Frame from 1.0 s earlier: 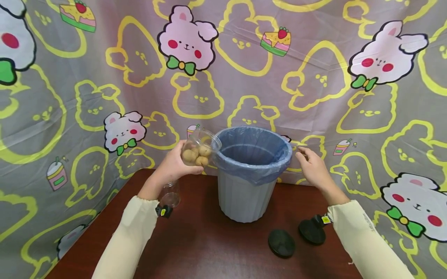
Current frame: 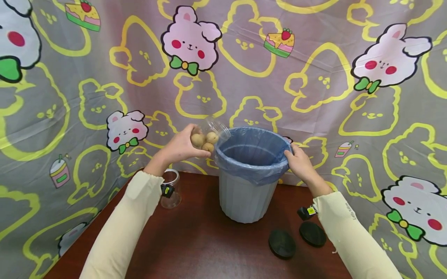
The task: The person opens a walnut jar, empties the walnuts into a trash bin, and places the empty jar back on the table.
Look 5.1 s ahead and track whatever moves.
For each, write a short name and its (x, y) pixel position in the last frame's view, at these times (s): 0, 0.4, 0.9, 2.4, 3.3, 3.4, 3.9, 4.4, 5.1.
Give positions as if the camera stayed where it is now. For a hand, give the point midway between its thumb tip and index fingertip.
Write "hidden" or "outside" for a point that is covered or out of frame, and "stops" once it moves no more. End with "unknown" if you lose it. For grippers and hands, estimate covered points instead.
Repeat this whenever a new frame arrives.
clear plastic jar: (210, 136) (215, 135) (218, 135) (219, 136) stops
bunch of walnuts: (205, 141) (210, 139) (214, 139) (215, 141) (224, 142) (226, 145) (228, 142) hidden hidden
left hand: (205, 140) (211, 139) (214, 139) (214, 138) (216, 138) (216, 138) (217, 138) (217, 134) (215, 134)

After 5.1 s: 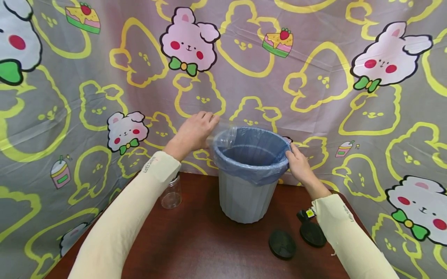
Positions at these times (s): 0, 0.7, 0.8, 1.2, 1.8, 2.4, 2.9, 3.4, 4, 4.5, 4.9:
clear plastic jar: (221, 136) (210, 129) (208, 129) (203, 133) (194, 144) (189, 157) (190, 169) (193, 177) (194, 188) (196, 196) (197, 201)
left hand: (214, 134) (203, 132) (202, 132) (198, 136) (188, 149) (186, 162) (188, 174) (190, 183) (191, 193) (191, 201) (193, 206)

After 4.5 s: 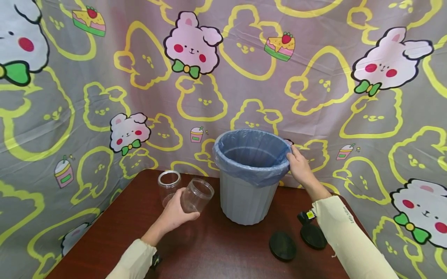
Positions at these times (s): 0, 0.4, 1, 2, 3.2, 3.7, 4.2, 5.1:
clear plastic jar: (197, 197) (198, 202) (198, 207) (200, 211) (193, 213) (195, 212) stops
left hand: (193, 202) (194, 207) (193, 213) (197, 216) (191, 220) (193, 219) stops

